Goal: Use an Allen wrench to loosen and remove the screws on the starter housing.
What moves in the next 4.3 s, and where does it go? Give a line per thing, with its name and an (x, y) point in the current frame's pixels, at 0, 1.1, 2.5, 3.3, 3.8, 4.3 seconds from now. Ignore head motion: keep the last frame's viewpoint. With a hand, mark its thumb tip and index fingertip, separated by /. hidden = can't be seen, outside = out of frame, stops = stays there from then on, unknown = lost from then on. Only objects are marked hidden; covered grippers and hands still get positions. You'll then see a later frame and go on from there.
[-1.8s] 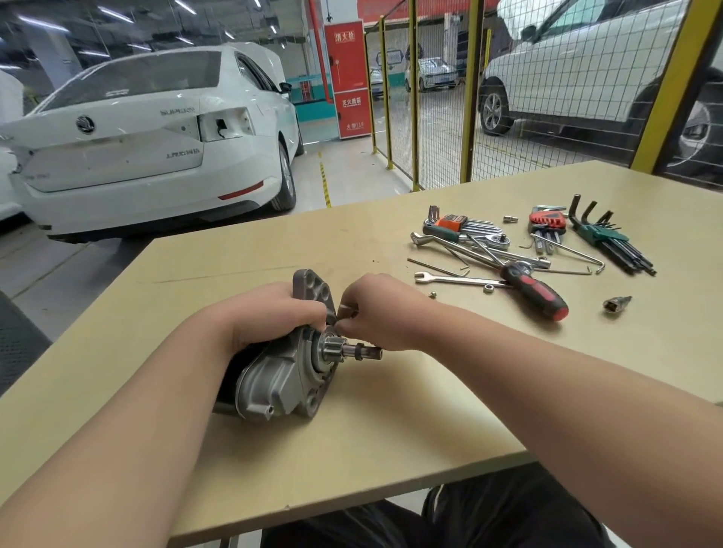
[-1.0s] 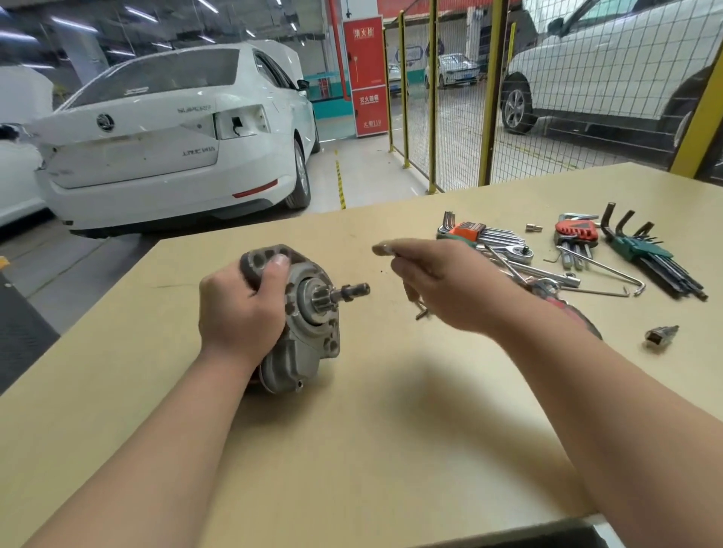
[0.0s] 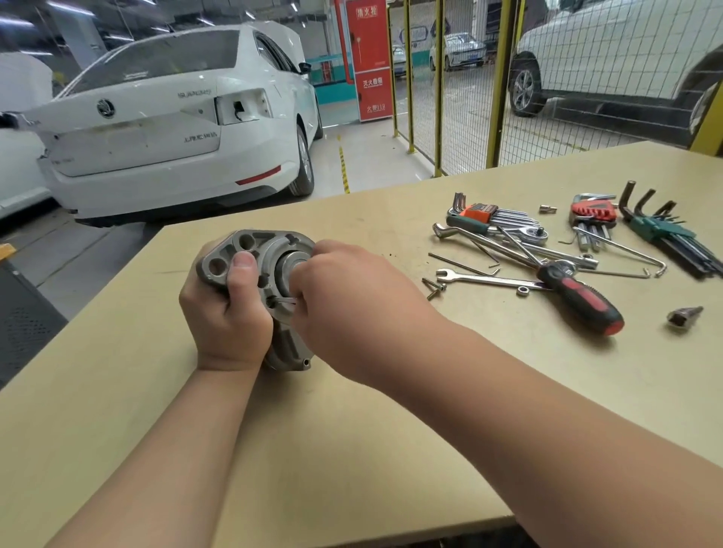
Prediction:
starter motor: (271, 299) (287, 304) (296, 311) stops
left hand: (237, 256)/(245, 276) (326, 237)/(323, 247) (310, 301)/(302, 289) (310, 305)/(307, 290) stops
right hand: (306, 300)/(314, 315) (354, 266)/(364, 274) (359, 261)/(360, 265) (346, 274)/(354, 275) (356, 265)/(353, 263) (364, 260)/(358, 261)

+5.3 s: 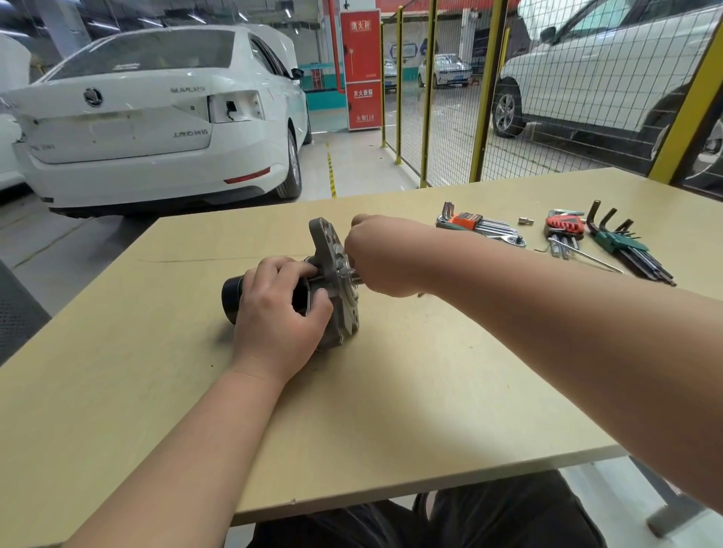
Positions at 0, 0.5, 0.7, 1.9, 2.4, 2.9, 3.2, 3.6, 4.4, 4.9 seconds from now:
starter motor: (304, 295) (304, 295) (303, 296) (315, 298) (317, 294) (278, 295) (290, 295) (293, 302) (269, 278) (260, 250)
silver Allen wrench: hidden hidden hidden (509, 326) (427, 274) (357, 306) (350, 300) (355, 287) (323, 223) (324, 202)
left hand: (320, 287)/(315, 274) (320, 287)/(314, 275) (318, 291)/(315, 280) (360, 262)/(303, 250) (315, 251)/(313, 267) (245, 257)/(261, 279) (261, 256)/(278, 272) (268, 261)/(286, 280) (232, 229)/(249, 260) (237, 180)/(248, 201)
right hand: (364, 257)/(377, 270) (356, 261)/(360, 271) (367, 259)/(355, 259) (445, 285)/(470, 298) (432, 275)/(422, 286) (368, 292)/(361, 303) (366, 289)/(371, 307) (362, 272)/(354, 269) (312, 240)/(316, 239) (312, 212)/(311, 219)

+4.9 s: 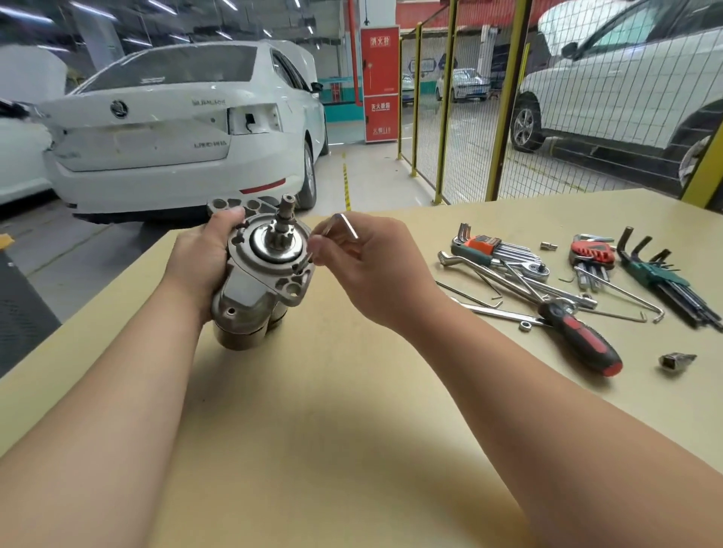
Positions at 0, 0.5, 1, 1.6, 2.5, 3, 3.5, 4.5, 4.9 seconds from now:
starter motor: (260, 277) (334, 270) (358, 261) (361, 250) (373, 248) stops
silver Allen wrench: (329, 229) (339, 169) (379, 158) (387, 151) (411, 186) (402, 195) (411, 197) (431, 202) (418, 209)
left hand: (239, 203)/(249, 224) (317, 207)/(333, 230) (344, 185)/(345, 221) (380, 180)/(380, 184) (376, 190)/(386, 186) (378, 187)/(385, 181) (379, 191)/(397, 187) (378, 193)/(395, 197) (377, 192)/(395, 198)
right hand: (315, 241)/(314, 248) (331, 182)/(332, 184) (376, 164)/(364, 165) (376, 170)/(377, 171) (410, 184)/(397, 187) (406, 186)/(408, 196) (399, 186)/(407, 197) (397, 183)/(415, 199) (402, 181)/(407, 194)

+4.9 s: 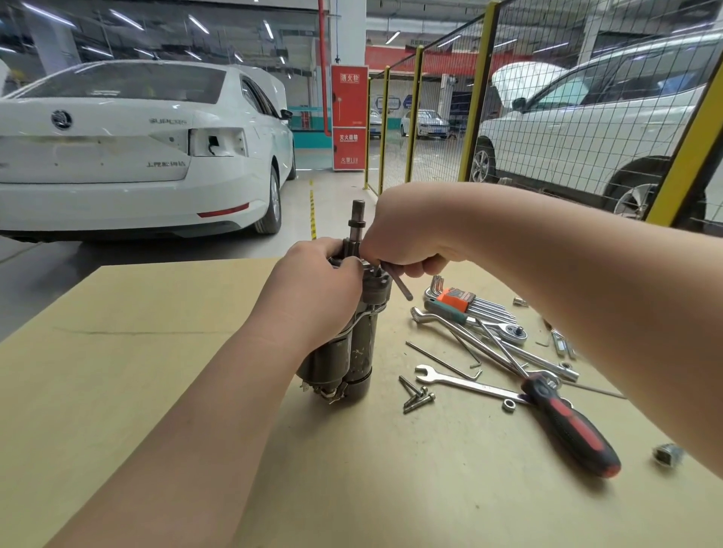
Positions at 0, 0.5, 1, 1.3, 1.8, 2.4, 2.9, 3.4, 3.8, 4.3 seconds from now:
silver Allen wrench: (396, 279) (411, 283) (373, 266) (414, 279) (448, 254) (396, 276) (437, 261) (409, 273) (438, 257) (397, 287)
left hand: (349, 255)/(369, 262) (352, 255)/(369, 264) (356, 254)/(385, 257) (353, 254)/(378, 257) (355, 254)/(380, 259) (354, 252)/(377, 254) (357, 252)/(387, 258) (353, 254)/(373, 260) (360, 255)/(389, 252) (359, 251)/(382, 254)
right hand: (377, 245)/(384, 262) (375, 249)/(391, 271) (377, 250)/(386, 263) (386, 252)/(400, 273) (369, 263)/(380, 276) (383, 253)/(391, 261) (374, 249)/(395, 263) (376, 244)/(390, 259) (369, 249)/(387, 260) (376, 245)/(391, 255)

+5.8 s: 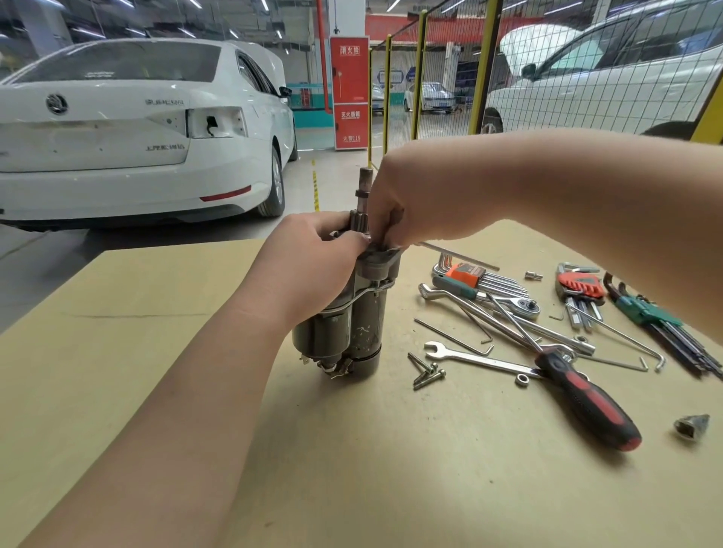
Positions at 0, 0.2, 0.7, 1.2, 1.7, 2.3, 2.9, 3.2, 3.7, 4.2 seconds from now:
silver Allen wrench: (441, 250) (443, 249) (416, 259) (451, 220) (455, 234) (432, 255) (448, 245) (419, 258) (461, 237) (378, 195)
left hand: (368, 227)/(394, 229) (370, 225)/(400, 227) (362, 229)/(385, 230) (363, 229)/(394, 228) (360, 232)/(381, 233) (360, 229)/(386, 228) (365, 228)/(396, 220) (359, 231)/(375, 238) (363, 229)/(393, 217) (363, 227)/(387, 215)
right hand: (383, 238)/(375, 250) (384, 236)/(384, 244) (388, 219)/(409, 239) (383, 214)/(392, 225) (377, 221)/(392, 233) (383, 222)/(400, 234) (385, 221)/(395, 240) (366, 225)/(384, 228) (374, 215)/(377, 226) (370, 136)/(373, 139)

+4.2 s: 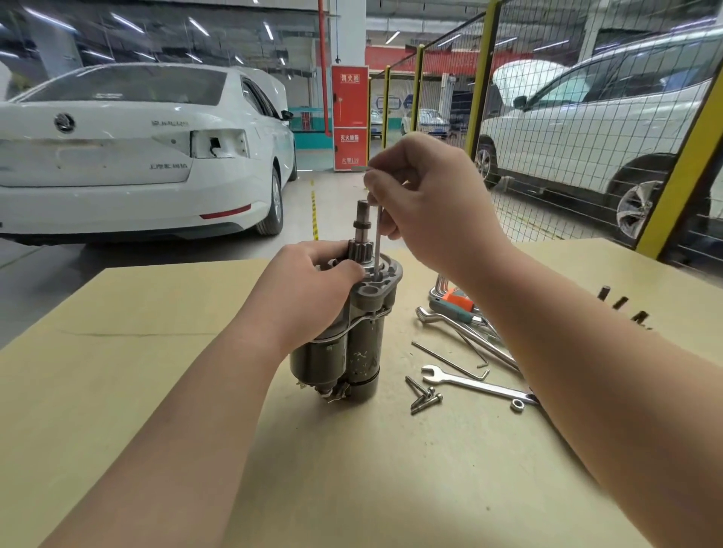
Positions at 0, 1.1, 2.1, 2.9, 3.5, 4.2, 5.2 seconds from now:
silver Allen wrench: (378, 226) (381, 221) (390, 213) (382, 205) (391, 205) (394, 206) (387, 202)
left hand: (364, 256)/(387, 246) (365, 259)/(389, 244) (390, 260)/(396, 264) (404, 255)/(385, 270) (397, 252)/(399, 257) (396, 255)/(405, 258) (393, 248)/(405, 248)
right hand: (372, 172)/(375, 174) (376, 212)/(372, 223) (390, 218)/(371, 229) (373, 219)/(374, 233) (379, 215)/(367, 222) stops

